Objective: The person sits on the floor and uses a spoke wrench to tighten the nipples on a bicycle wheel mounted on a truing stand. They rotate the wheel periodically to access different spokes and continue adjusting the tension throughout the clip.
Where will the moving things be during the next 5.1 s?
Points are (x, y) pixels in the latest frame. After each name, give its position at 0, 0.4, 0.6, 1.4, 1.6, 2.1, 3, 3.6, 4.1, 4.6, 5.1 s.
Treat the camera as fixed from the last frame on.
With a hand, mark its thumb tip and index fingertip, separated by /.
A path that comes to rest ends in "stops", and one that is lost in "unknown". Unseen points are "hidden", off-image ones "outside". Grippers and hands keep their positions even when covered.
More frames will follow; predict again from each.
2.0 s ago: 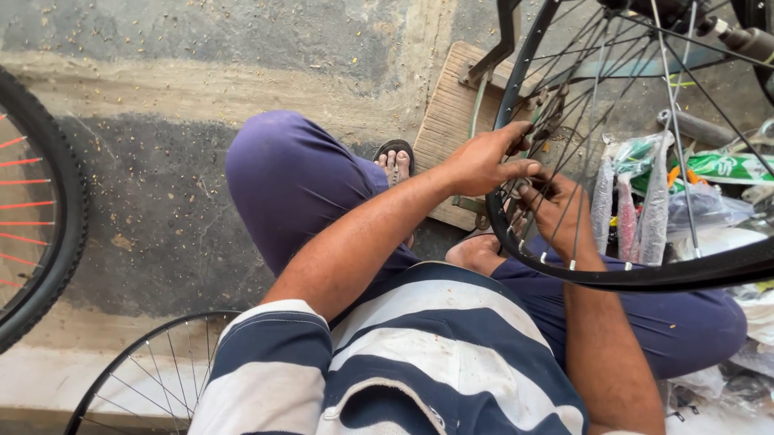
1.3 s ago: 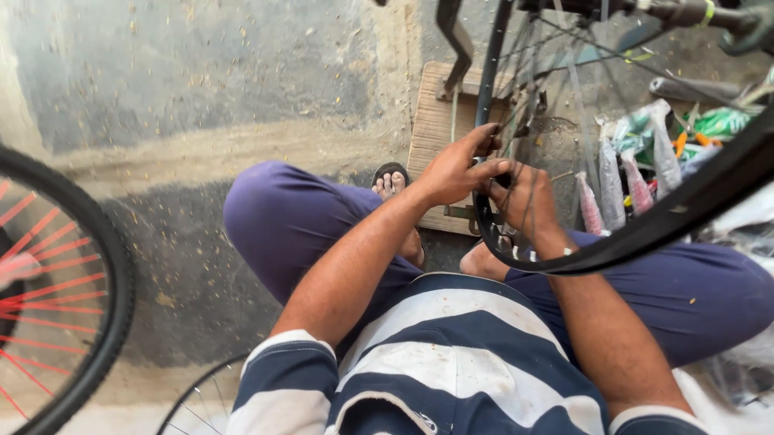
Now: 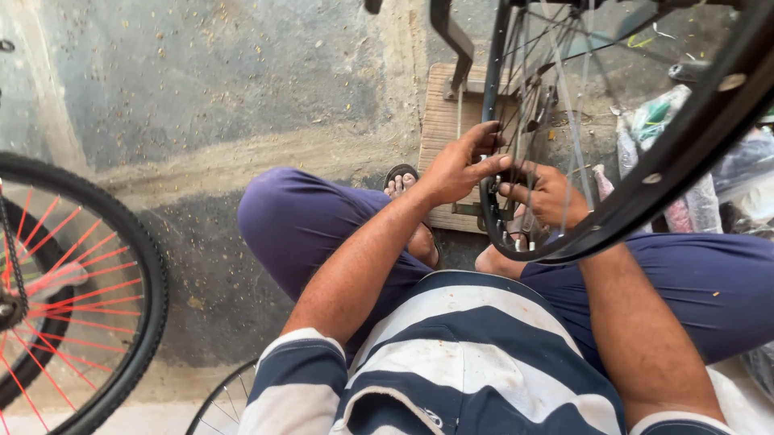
black tireless bicycle wheel: (599, 109) (595, 112) (592, 116) (591, 133) (593, 134) (594, 133) (595, 133) (601, 135) (602, 131) (609, 105) (617, 98)
small round metal spoke wrench: (504, 180) (493, 178) (494, 180) (553, 161) (550, 163) (549, 164) (551, 164) (551, 165) (532, 177) (511, 187) (511, 174)
left hand: (506, 160)/(496, 122) (507, 159)/(494, 119) (504, 149)/(489, 118) (480, 248)/(487, 227) (479, 248)/(487, 227) (481, 249)/(488, 227) (483, 244)/(488, 225) (488, 256)/(492, 234) (496, 262)/(495, 240) (514, 148)/(513, 132) (508, 141)/(507, 125)
right hand: (498, 189)/(493, 170) (488, 187)/(491, 166) (496, 185)/(497, 168) (560, 168)/(564, 149) (556, 167)/(559, 148) (554, 168)/(557, 148) (553, 168)/(556, 150) (552, 169)/(557, 151) (543, 178)/(537, 161) (515, 181)/(513, 167) (503, 184)/(496, 168)

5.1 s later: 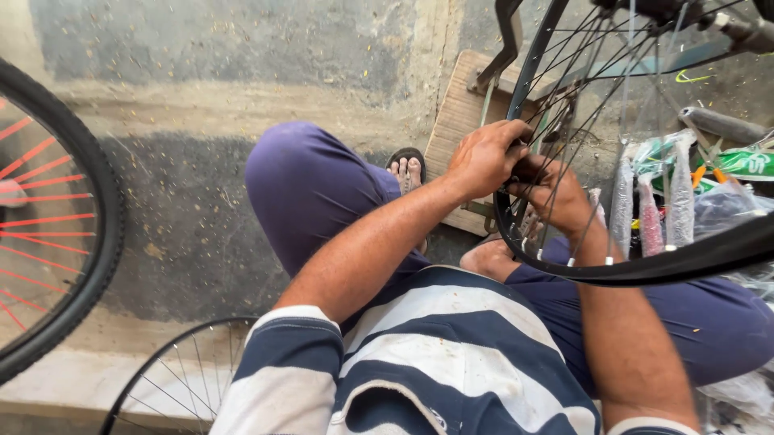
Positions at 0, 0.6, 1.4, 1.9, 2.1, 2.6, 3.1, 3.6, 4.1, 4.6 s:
black tireless bicycle wheel: (641, 127) (642, 149) (619, 162) (623, 160) (624, 160) (644, 158) (641, 157) (631, 142) (635, 138) (639, 138)
small round metal spoke wrench: (518, 179) (554, 190) (517, 211) (519, 209) (522, 208) (525, 208) (541, 189) (521, 197) (519, 192) (530, 195)
left hand: (527, 146)/(529, 130) (528, 277)/(538, 250) (488, 253)/(497, 231) (490, 252)/(498, 232) (492, 253)/(501, 232) (533, 282)/(534, 259) (502, 244)/(507, 212) (553, 168)/(542, 135) (550, 148)/(543, 131) (564, 181)/(548, 133)
right hand: (508, 188)/(504, 171) (560, 186)/(566, 171) (518, 203)/(513, 202) (526, 192)/(518, 205) (529, 189)/(520, 208) (533, 184)/(521, 207) (541, 192)/(536, 180) (519, 198)/(520, 186) (513, 195)/(514, 179) (529, 188)/(533, 181)

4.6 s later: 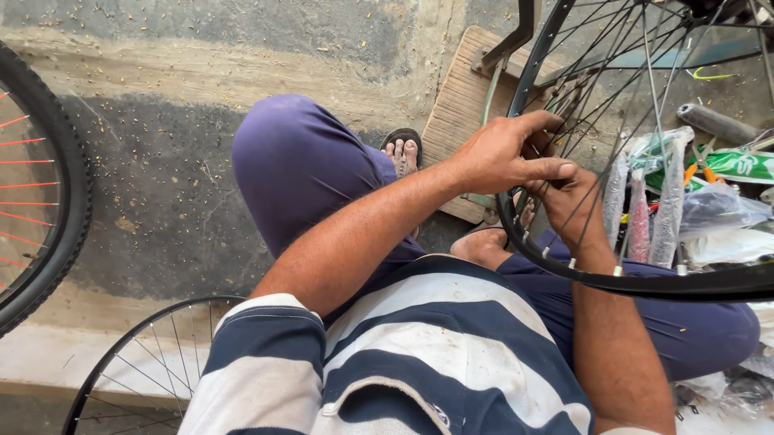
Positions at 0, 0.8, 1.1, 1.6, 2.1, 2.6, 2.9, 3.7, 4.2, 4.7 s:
black tireless bicycle wheel: (647, 133) (650, 132) (646, 136) (650, 137) (650, 137) (633, 154) (611, 147) (607, 155) (654, 151) (635, 158)
small round metal spoke wrench: (528, 185) hidden hidden hidden (532, 183) (504, 182) (498, 178) (516, 165) (568, 176) (564, 175)
left hand: (569, 173)/(554, 121) (570, 174)/(556, 123) (570, 175)/(557, 124) (570, 173)/(556, 120) (554, 160)/(549, 108) (532, 153)/(530, 108) (526, 153)/(524, 109) (546, 143)/(538, 104) (513, 262)/(527, 240) (482, 240)/(497, 220)
right hand: (529, 177)/(532, 170) (529, 176)/(528, 174) (525, 177)/(525, 177) (511, 170)/(527, 169) (529, 186)/(529, 164) (504, 192)/(499, 169) (494, 190)/(491, 173) (512, 175)/(520, 156) (558, 178)/(579, 159) (552, 175)/(573, 157)

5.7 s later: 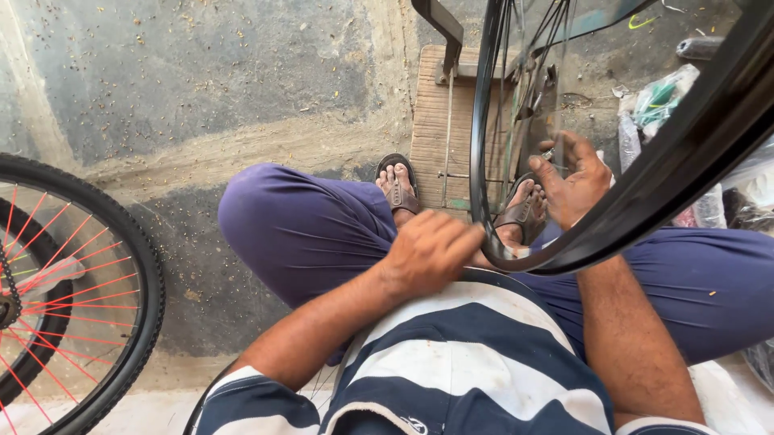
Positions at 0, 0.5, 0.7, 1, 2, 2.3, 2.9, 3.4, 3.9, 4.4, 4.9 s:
black tireless bicycle wheel: (593, 115) (597, 119) (596, 122) (600, 122) (626, 85) (626, 79) (628, 79) (628, 64) (627, 62) (627, 68) (637, 67)
small round metal spoke wrench: (545, 156) (547, 154) (544, 154) (536, 157) (505, 171) (501, 166) (521, 167) (516, 176) (508, 177) stops
left hand: (484, 248)/(484, 228) (494, 273)/(487, 246) (496, 266)/(492, 244) (497, 275)/(489, 250) (526, 136)/(503, 94) (525, 134)/(504, 93) (513, 129)/(509, 109) (511, 167)/(515, 147) (517, 158)/(526, 141) (518, 155)/(528, 144) (518, 159)/(529, 148)
right hand: (533, 159)/(552, 136) (536, 157)/(555, 131) (532, 159)/(551, 133) (525, 164)/(543, 133) (503, 178)/(502, 165) (489, 174)/(502, 166) (524, 166)/(520, 150) (518, 176)/(518, 163) (510, 181)/(509, 158) (501, 184)/(511, 169) (506, 187)/(516, 168)

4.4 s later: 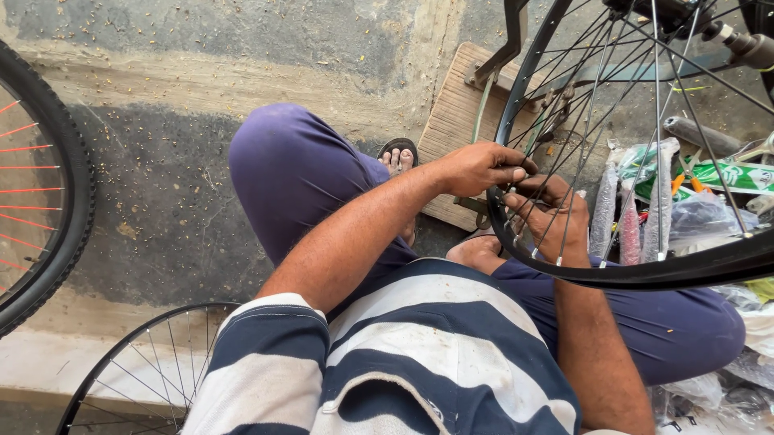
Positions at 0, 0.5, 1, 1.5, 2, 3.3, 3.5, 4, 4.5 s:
black tireless bicycle wheel: (635, 127) (642, 128) (692, 33) outside (668, 78) (611, 160) (626, 159) (594, 160) (594, 160)
small round metal spoke wrench: (509, 191) (509, 192) (521, 186) (506, 161) (536, 166) stops
left hand: (524, 175)/(532, 168) (524, 178)/(532, 171) (501, 200)/(504, 178) (531, 149)/(526, 138) (492, 256)/(505, 235) (490, 258)/(498, 234) (513, 291)/(520, 261) (452, 187)/(453, 181) (457, 181)/(460, 180)
right hand: (506, 197)/(517, 186) (507, 201)/(519, 186) (520, 185)/(520, 174) (498, 155)/(503, 143) (540, 164)/(551, 154) (537, 171)/(547, 165) stops

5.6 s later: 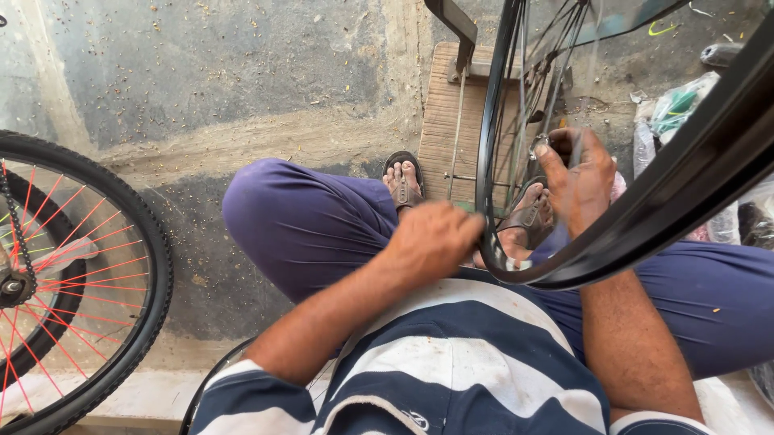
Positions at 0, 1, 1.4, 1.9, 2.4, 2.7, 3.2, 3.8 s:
black tireless bicycle wheel: (599, 127) (595, 129) (594, 131) (594, 129) (608, 117) (627, 91) (649, 80) (651, 80)
small round metal spoke wrench: (539, 146) (540, 146) (538, 145) (540, 147) (510, 170) (512, 178) (528, 187) (523, 187)
left hand: (472, 242)/(472, 223) (496, 287)/(489, 257) (479, 258)/(480, 232) (487, 274)/(485, 247) (483, 204)/(487, 186) (518, 149)/(525, 130) (526, 191)/(518, 161) (524, 168)/(516, 151)
right hand: (542, 148)/(554, 136) (541, 149)/(553, 140) (541, 148)/(554, 138) (542, 149)/(554, 139) (517, 171)/(518, 154) (515, 179)/(516, 164) (531, 195)/(540, 174) (528, 193)/(531, 177)

